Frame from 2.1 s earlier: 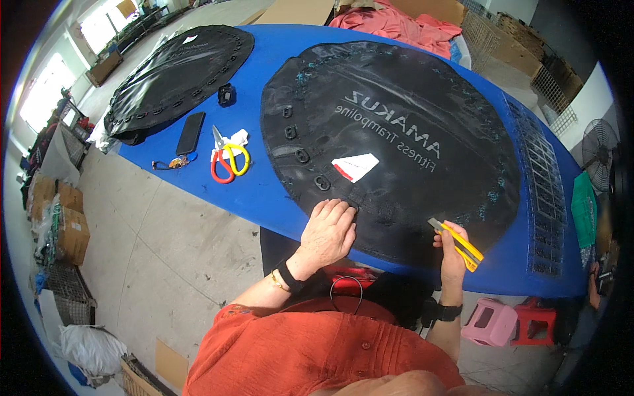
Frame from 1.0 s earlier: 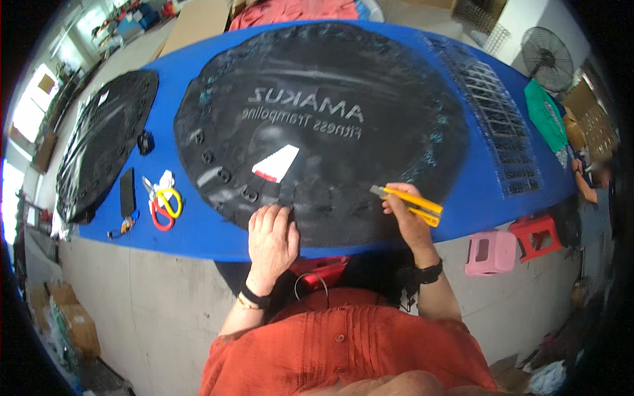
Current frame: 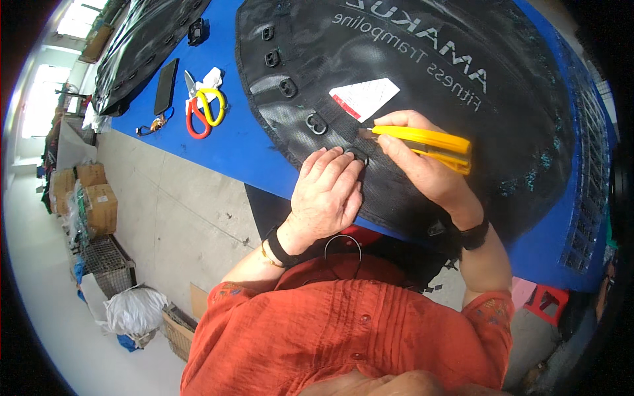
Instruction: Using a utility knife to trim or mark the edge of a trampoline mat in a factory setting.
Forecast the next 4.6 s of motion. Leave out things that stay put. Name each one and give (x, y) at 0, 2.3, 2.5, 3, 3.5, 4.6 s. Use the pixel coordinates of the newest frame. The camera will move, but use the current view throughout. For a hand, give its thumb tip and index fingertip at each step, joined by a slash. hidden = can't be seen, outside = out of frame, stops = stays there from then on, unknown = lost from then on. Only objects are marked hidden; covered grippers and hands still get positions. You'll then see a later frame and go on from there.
yellow utility knife: (421, 142) (413, 150) (413, 153) (415, 156) (421, 157) (419, 153)
right hand: (383, 142)/(381, 132) (376, 151)/(374, 138) (378, 152)/(377, 140) (382, 156)/(384, 146) (386, 157)/(390, 148) (383, 152)/(383, 142)

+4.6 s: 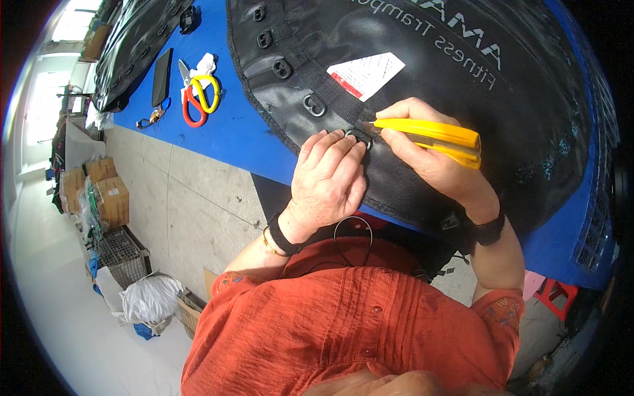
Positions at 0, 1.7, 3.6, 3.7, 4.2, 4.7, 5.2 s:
right hand: (389, 134)/(388, 122) (377, 133)/(375, 118) (393, 137)/(395, 131) (395, 138)/(397, 132) (392, 136)/(394, 130) (395, 141)/(398, 134) (384, 135)/(384, 126)

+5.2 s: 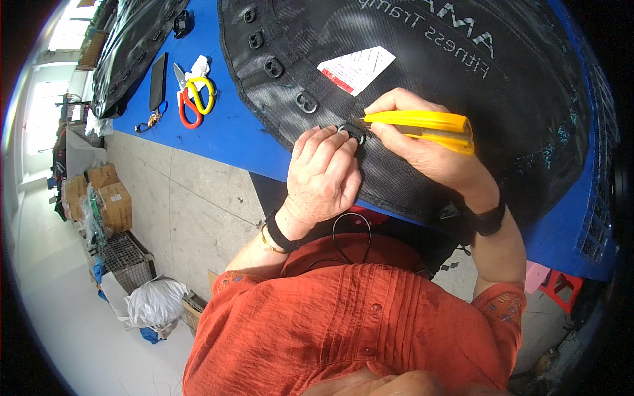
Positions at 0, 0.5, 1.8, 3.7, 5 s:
yellow utility knife: (420, 125) (417, 126) (421, 119) (416, 117) (429, 104)
right hand: (377, 128)/(376, 119) (376, 129)/(375, 119) (377, 126)/(377, 118) (375, 127)/(375, 119) (391, 123)/(390, 120)

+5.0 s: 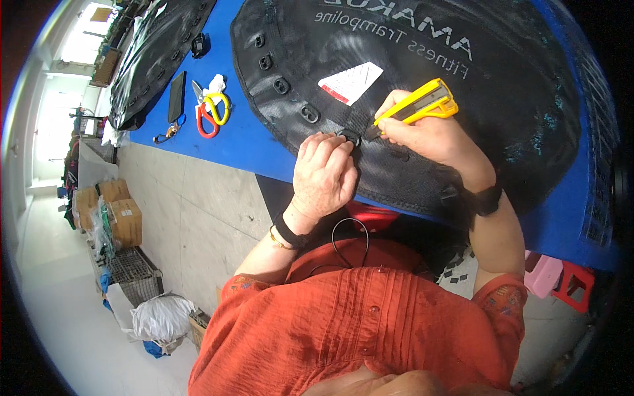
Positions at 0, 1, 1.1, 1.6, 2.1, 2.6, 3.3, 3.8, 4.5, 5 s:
yellow utility knife: (414, 106) (404, 93) (404, 93) (405, 96) (415, 107) (416, 121) (410, 123) (410, 129) (417, 121) (404, 122)
right hand: (382, 126)/(381, 124) (372, 116)/(374, 117) (373, 117)/(374, 117) (374, 117)/(374, 118) (379, 128)/(381, 125) (379, 129)/(378, 122) (374, 131)/(374, 125) (376, 134)/(377, 127) (380, 131)/(380, 125) (368, 129)/(366, 119)

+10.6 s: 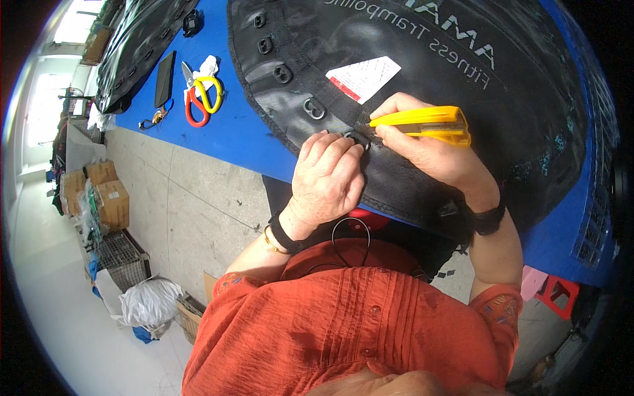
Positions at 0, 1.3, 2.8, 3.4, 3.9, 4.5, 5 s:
right hand: (379, 133)/(377, 129) (371, 129)/(369, 122) (381, 131)/(382, 125) (373, 127)/(368, 117) (370, 130)/(368, 122) (376, 134)/(372, 126) (376, 136)/(373, 125)

